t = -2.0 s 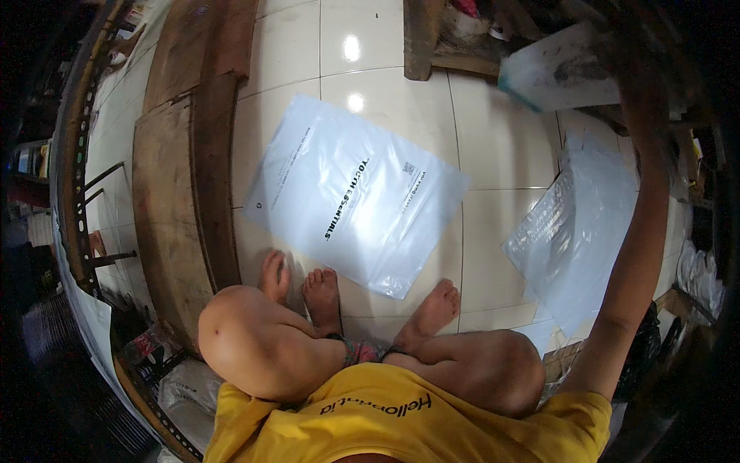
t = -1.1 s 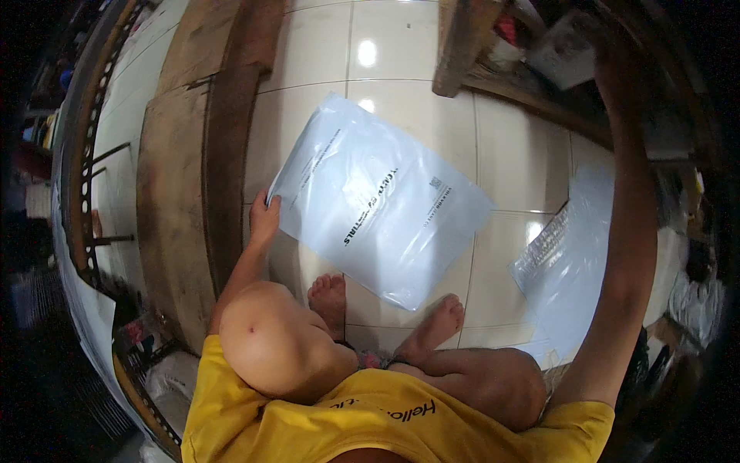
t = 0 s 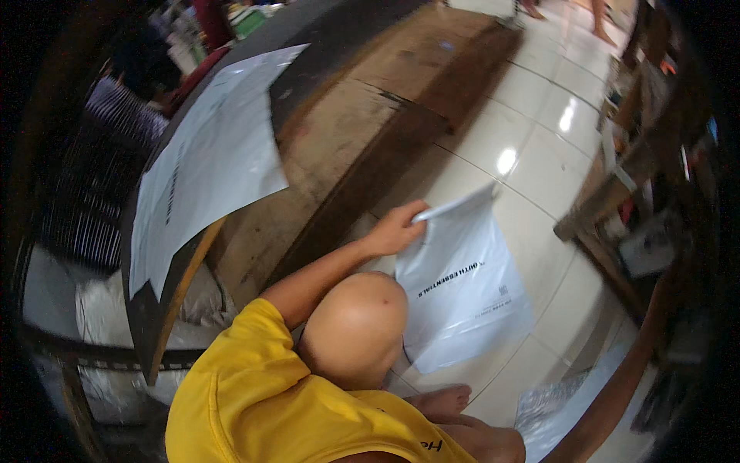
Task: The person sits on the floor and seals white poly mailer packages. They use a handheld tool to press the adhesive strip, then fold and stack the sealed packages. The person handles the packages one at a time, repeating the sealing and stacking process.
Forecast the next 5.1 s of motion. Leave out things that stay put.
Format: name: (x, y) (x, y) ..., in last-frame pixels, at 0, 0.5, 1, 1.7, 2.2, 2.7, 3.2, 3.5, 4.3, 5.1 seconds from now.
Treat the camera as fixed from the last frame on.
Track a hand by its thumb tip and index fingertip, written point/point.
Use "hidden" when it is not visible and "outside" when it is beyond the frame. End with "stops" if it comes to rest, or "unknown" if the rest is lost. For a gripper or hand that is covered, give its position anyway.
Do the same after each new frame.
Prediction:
printed white poly mailer: (460, 284) (497, 221) (499, 239) (395, 158) (239, 240) (244, 268) (222, 184) (229, 208) (207, 182) (209, 187)
left hand: (427, 227)/(431, 219) (446, 215)/(460, 202) (375, 329)/(415, 320) (196, 154)/(209, 138) (119, 251)/(127, 258) (136, 260)/(140, 266) (142, 270)/(141, 273) (144, 261)/(139, 266) (143, 259)/(139, 262) (144, 243)/(143, 245)
right hand: (677, 259)/(686, 248) (572, 261)/(591, 231) (576, 176)/(604, 134) outside (457, 164)/(452, 147) (324, 243)/(316, 202) (231, 16)/outside (272, 92)/(282, 28) (257, 86)/(262, 49) (255, 143)/(267, 86)

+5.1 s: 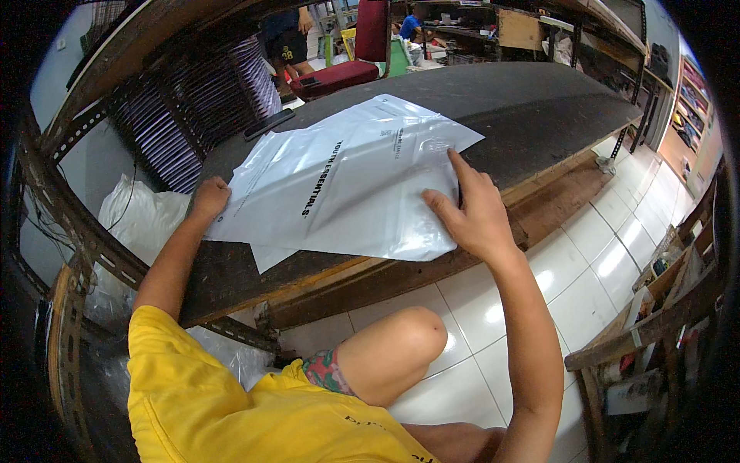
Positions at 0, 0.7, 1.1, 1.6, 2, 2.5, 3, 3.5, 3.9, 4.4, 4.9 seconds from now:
printed white poly mailer: (338, 191) (328, 189) (238, 201) (296, 156) (322, 146) hidden hidden hidden hidden hidden hidden
left hand: (227, 190)/(223, 191) (217, 175)/(215, 175) (185, 125)/(190, 113) (335, 75)/(349, 73) (374, 84)/(398, 77) (532, 143)/(566, 155) (514, 455)/(525, 447) outside outside outside outside
right hand: (431, 197)/(455, 156) (515, 219)/(520, 200) (534, 227)/(536, 214) (550, 247)/(551, 236) (550, 258)/(552, 248) outside outside outside outside outside outside

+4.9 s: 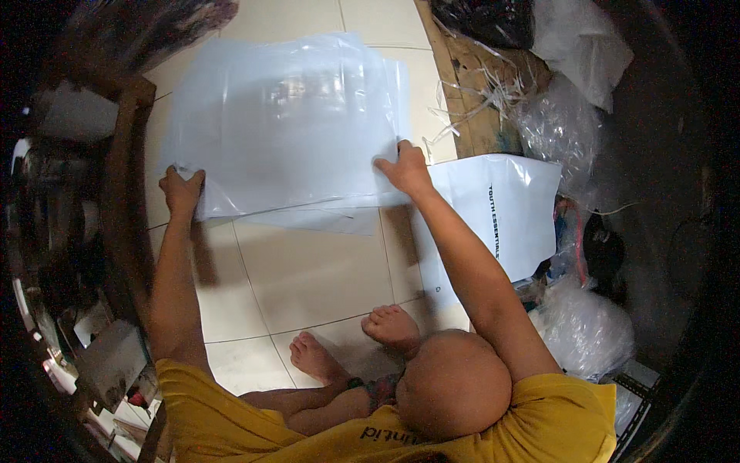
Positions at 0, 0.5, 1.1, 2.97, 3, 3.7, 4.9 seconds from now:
stack of blank white poly mailers: (289, 130) (296, 141) (284, 128) (265, 143) (261, 145) (282, 122) (272, 125)
left hand: (197, 173)/(171, 167) (199, 172)/(188, 161) (169, 176)/(163, 164) (170, 194)/(160, 183) (171, 196)/(161, 185) (185, 169)/(171, 159) (176, 113)/(163, 92)
right hand: (382, 161)/(398, 150) (404, 192)/(414, 185) (380, 154)/(399, 142) (325, 209)/(332, 203) (315, 214)/(322, 206) (384, 125)/(393, 108) (363, 162)/(374, 168)

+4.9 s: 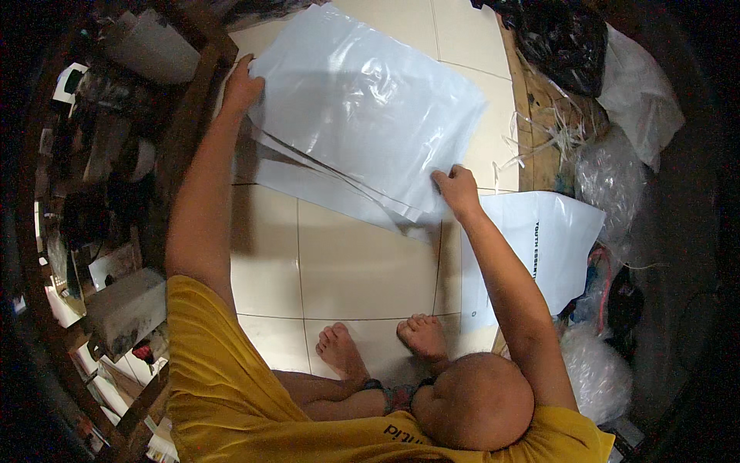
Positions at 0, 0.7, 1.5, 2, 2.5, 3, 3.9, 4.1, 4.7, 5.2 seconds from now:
stack of blank white poly mailers: (361, 116) (373, 133) (367, 135) (372, 139) (381, 187) (383, 189) (373, 142) (426, 202) (413, 203) (366, 207)
left hand: (264, 78)/(253, 55) (267, 118)/(244, 102) (274, 123)/(254, 108) (286, 131)/(275, 118) (332, 229)/(317, 222) (348, 214)/(340, 203) (377, 226)/(348, 192) (395, 247)/(335, 185) (387, 243)/(352, 174) (387, 238)/(338, 169)
right hand: (437, 174)/(445, 181) (451, 204)/(456, 179) (449, 177)/(463, 172) (453, 177)/(458, 163) (459, 196)/(457, 173) (438, 178)/(448, 156) (425, 186)/(425, 151) (485, 231)/(470, 151) (300, 284)/(283, 130) (317, 262)/(316, 89)

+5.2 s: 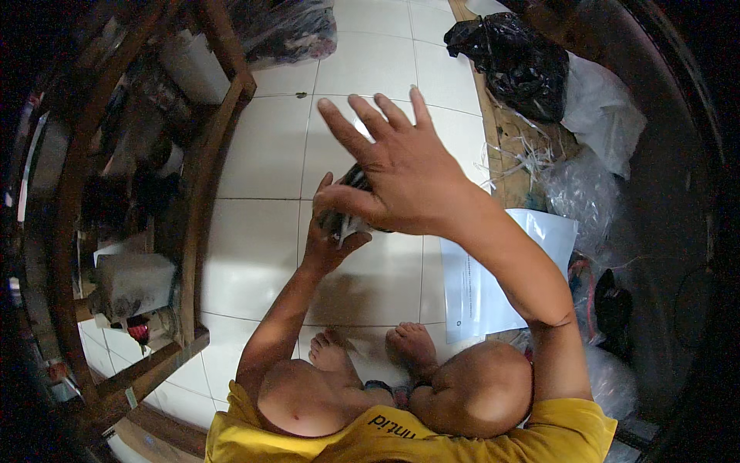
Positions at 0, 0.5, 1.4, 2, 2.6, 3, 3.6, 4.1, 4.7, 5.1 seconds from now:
stack of blank white poly mailers: (353, 197) (353, 194) (372, 201) (405, 162) (432, 154) (415, 160) (391, 213) (371, 209) (391, 217) (400, 220)
left hand: (370, 236)/(330, 184) (369, 235)/(330, 179) (365, 225)/(338, 176) (351, 209)/(349, 164) (378, 185)/(382, 174) (366, 184)/(355, 164) (342, 226)/(319, 199) (340, 209)/(320, 203) (396, 237)/(374, 200) (383, 227)/(381, 219)
right hand: (319, 208)/(326, 98) (317, 197)/(327, 81) (325, 179)/(346, 74) (406, 106)/(426, 44) (377, 200)/(403, 185) (396, 186)/(397, 180) (445, 232)/(457, 223) (391, 206)/(396, 191) (426, 210)/(428, 201) (454, 228)/(454, 221)

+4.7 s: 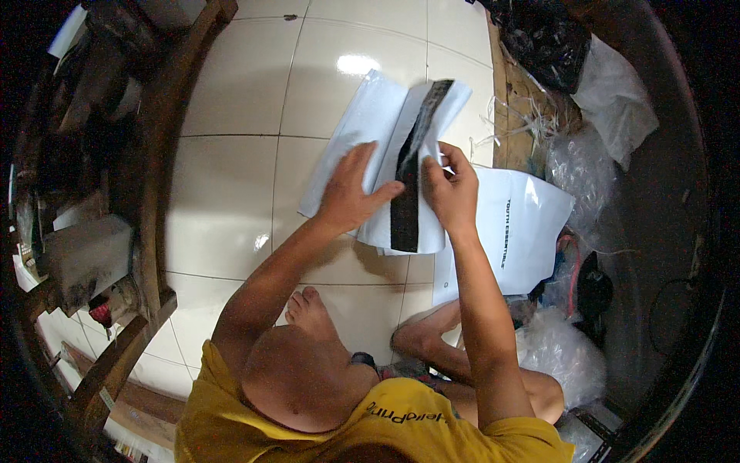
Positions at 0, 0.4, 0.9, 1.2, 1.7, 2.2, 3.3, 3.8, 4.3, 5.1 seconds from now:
stack of blank white poly mailers: (387, 162) (394, 166) (398, 167) (397, 164) (397, 169) (400, 168) (420, 182) (433, 157) (388, 186) (345, 192)
left hand: (391, 186)/(368, 141) (375, 172)/(372, 162) (356, 219)/(368, 183) (352, 236)/(365, 199) (353, 235)/(362, 204) (352, 230)/(364, 201) (362, 211)/(367, 202) (341, 152)/(356, 139) (164, 80)/(161, 59) (254, 194)/(240, 180)
right hand: (430, 160)/(432, 149) (455, 182)/(454, 175) (433, 201)/(455, 178) (410, 199)/(412, 169) (414, 210)/(436, 177) (456, 209)/(480, 176) (402, 235)/(397, 207) (503, 199)/(496, 178) (551, 162)/(551, 154) (435, 177)/(447, 173)

